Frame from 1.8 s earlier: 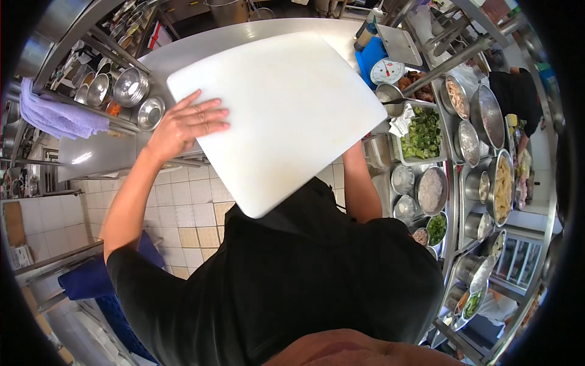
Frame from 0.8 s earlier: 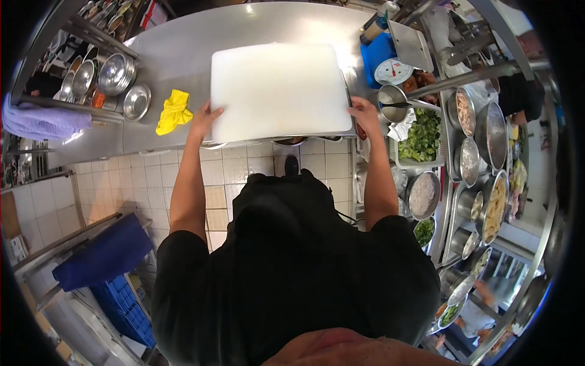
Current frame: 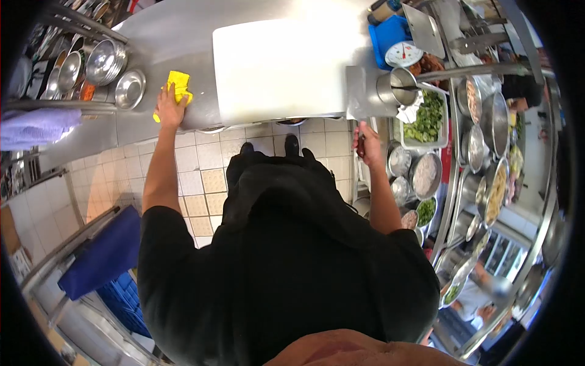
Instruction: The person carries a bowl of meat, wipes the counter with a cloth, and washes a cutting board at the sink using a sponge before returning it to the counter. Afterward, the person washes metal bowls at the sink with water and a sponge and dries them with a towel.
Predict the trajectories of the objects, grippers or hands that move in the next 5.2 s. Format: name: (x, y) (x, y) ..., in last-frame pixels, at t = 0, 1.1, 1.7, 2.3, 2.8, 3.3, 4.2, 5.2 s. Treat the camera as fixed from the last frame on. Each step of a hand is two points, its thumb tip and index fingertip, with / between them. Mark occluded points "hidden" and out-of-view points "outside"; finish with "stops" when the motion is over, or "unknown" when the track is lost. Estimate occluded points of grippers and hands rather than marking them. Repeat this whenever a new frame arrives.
yellow cloth: (176, 90) (211, 69) (216, 56) (217, 55) (221, 42) (221, 12) (292, 93) (202, 98)
cleaver with red handle: (357, 102) (238, 87) (359, 98) (333, 69) (257, 60) (354, 69) (375, 93) (238, 94)
left hand: (184, 94)/(171, 84) (217, 76)/(204, 66) (223, 65)/(205, 51) (216, 56)/(214, 50) (216, 45)/(210, 40) (213, 18)/(206, 11) (276, 86)/(287, 82) (192, 90)/(202, 86)
right hand: (365, 122)/(359, 131) (257, 121)/(265, 121) (336, 133)/(336, 139) (321, 100)/(323, 108) (258, 93)/(266, 100) (319, 78)/(321, 80) (342, 99)/(341, 105) (246, 121)/(252, 124)

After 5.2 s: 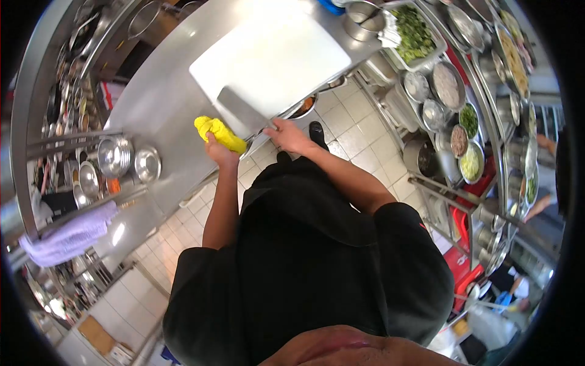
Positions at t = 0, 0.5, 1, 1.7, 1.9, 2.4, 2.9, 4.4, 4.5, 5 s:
yellow cloth: (219, 134) (221, 102) (235, 112) (311, 42) (226, 50) (214, 36) (214, 36) hidden hidden hidden
cleaver with red handle: (245, 111) (231, 108) (281, 84) (349, 69) (295, 44) (286, 56) stops
blue kitchen scale: (334, 5) (334, 5) (334, 5) (334, 5) (334, 5) (334, 5) outside outside stops
small steel pot with blue brush: (364, 20) (364, 20) (364, 20) (364, 20) (364, 20) (364, 8) (359, 14) (366, 20) (362, 19) (377, 11)
left hand: (208, 132)/(215, 124) (193, 114)/(216, 89) (213, 100)/(228, 95) (296, 53)/(292, 47) (226, 65)/(217, 63) outside outside (358, 7)/(363, 6) (353, 5)/(359, 6) (386, 15)/(385, 8)
right hand: (269, 130)/(276, 129) (278, 143)/(257, 122) (307, 123)/(304, 117) (362, 85)/(362, 69) (327, 63)/(322, 49) (355, 29)/(364, 23) (355, 33)/(357, 32) (412, 173)/(411, 171) (413, 174)/(412, 173) (417, 138)/(415, 138)

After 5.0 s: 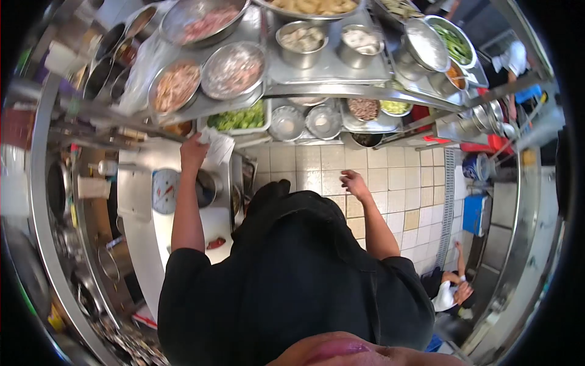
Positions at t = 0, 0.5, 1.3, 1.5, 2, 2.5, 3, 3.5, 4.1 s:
left hand: (207, 145)/(201, 135) (212, 146)/(204, 151) (247, 150)/(239, 143) (266, 161)/(259, 155) (307, 193)/(306, 193) (347, 190)/(342, 186) (383, 228)/(381, 224) (401, 240)/(398, 239) (322, 168)/(318, 166)
right hand: (343, 178)/(342, 173) (321, 183)/(320, 179) (318, 182)/(320, 177) (310, 196)/(310, 195) (322, 203)/(320, 204) (370, 221)/(363, 220) (385, 257)/(377, 253) (368, 286)/(362, 285) (389, 239)/(386, 240)

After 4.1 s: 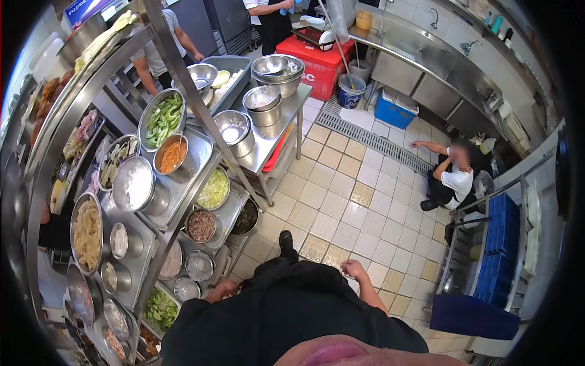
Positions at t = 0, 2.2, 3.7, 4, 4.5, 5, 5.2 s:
white plate of fried meat: (48, 102) (48, 102) (48, 102) (48, 102) (48, 102) (48, 102) (48, 126)
left hand: (238, 288)/(237, 289) (283, 226)/(285, 226) (216, 150)/(208, 151) (106, 71)/(90, 57) (63, 58)/(50, 61) (38, 106)/(31, 126) (32, 154)/(33, 168)
right hand: (342, 266)/(342, 268) (351, 140)/(352, 139) (330, 140)/(329, 143) (328, 143)/(327, 146) (342, 143)/(341, 146) (336, 139)/(335, 143) (343, 143)/(342, 147)

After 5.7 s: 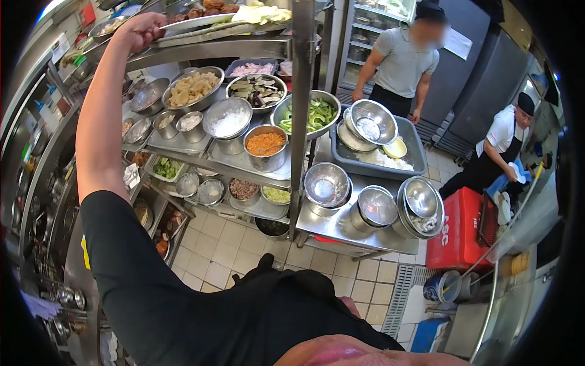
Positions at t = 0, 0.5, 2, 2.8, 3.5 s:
yellow cloth: (86, 253) (86, 253) (86, 253) (86, 253) (75, 243)
white plate of fried meat: (198, 14) hidden (81, 238) (79, 234) (71, 232)
left hand: (164, 24)/(158, 26) (145, 8)/(152, 6) (86, 244)/(84, 236) (89, 243)/(87, 242) (76, 249)/(76, 249)
right hand: (338, 299)/(335, 300) (336, 291)/(333, 291) (161, 228)/(163, 226) (113, 228)/(116, 229) (101, 230)/(104, 230)

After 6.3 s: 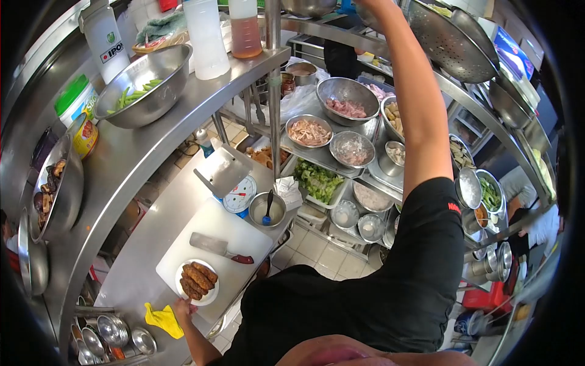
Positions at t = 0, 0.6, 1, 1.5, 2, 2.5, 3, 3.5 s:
large steel mixing bowl: (370, 11) (312, 150) (319, 159) (389, 149) (444, 150) (415, 52) (463, 74) hidden
smaller steel mixing bowl: (308, 6) (320, 8) (327, 9) (336, 11) (324, 2) (303, 98) (312, 34) (360, 186)
left hand: (189, 301)/(189, 302) (187, 295)/(187, 296) (181, 298)/(179, 295) (353, 31)/(350, 9) (322, 30)/(321, 26) (290, 138)/(292, 131) (319, 70)/(312, 62) (335, 217)/(338, 213)
right hand: outside (341, 189)/(333, 180) (343, 194)/(339, 190) (418, 177)/(420, 173) (473, 178)/(474, 177) (454, 72)/(454, 67) (475, 56)/(473, 57) (382, 231)/(388, 230)

